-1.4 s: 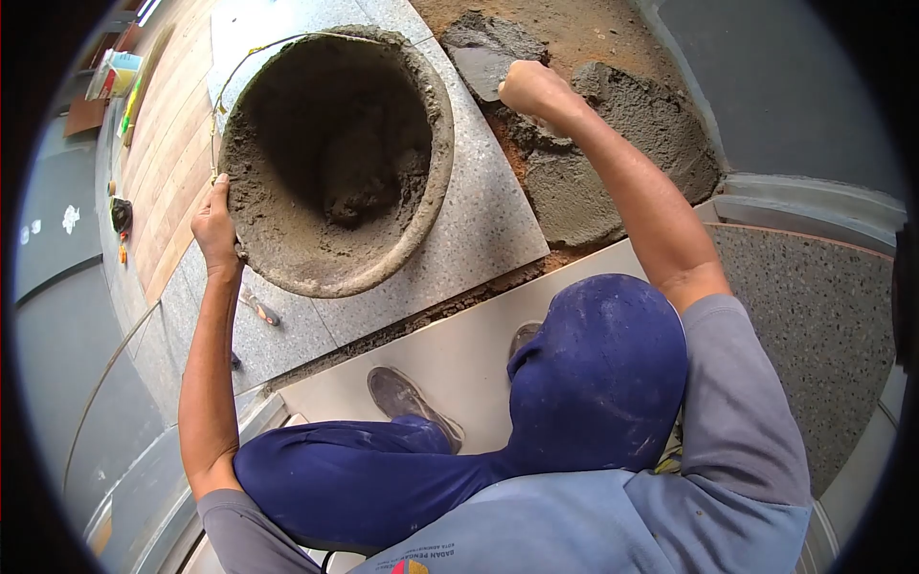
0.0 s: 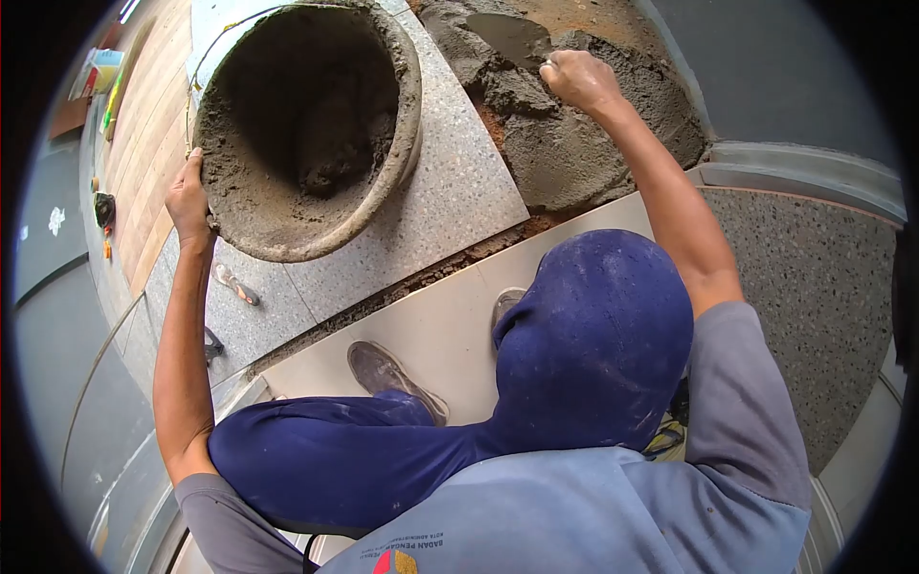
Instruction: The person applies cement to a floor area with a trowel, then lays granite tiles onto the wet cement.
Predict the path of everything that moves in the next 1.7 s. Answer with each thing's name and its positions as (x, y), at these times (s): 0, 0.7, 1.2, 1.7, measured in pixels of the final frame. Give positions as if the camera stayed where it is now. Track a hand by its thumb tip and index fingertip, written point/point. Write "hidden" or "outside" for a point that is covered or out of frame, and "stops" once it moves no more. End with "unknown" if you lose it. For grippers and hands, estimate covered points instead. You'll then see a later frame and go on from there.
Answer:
metal cement trowel: (520, 43) (506, 82) (533, 136) (553, 126)
right hand: (554, 66)/(562, 72) (520, 97)/(537, 119) (564, 154)/(577, 174) (580, 152)/(588, 159)

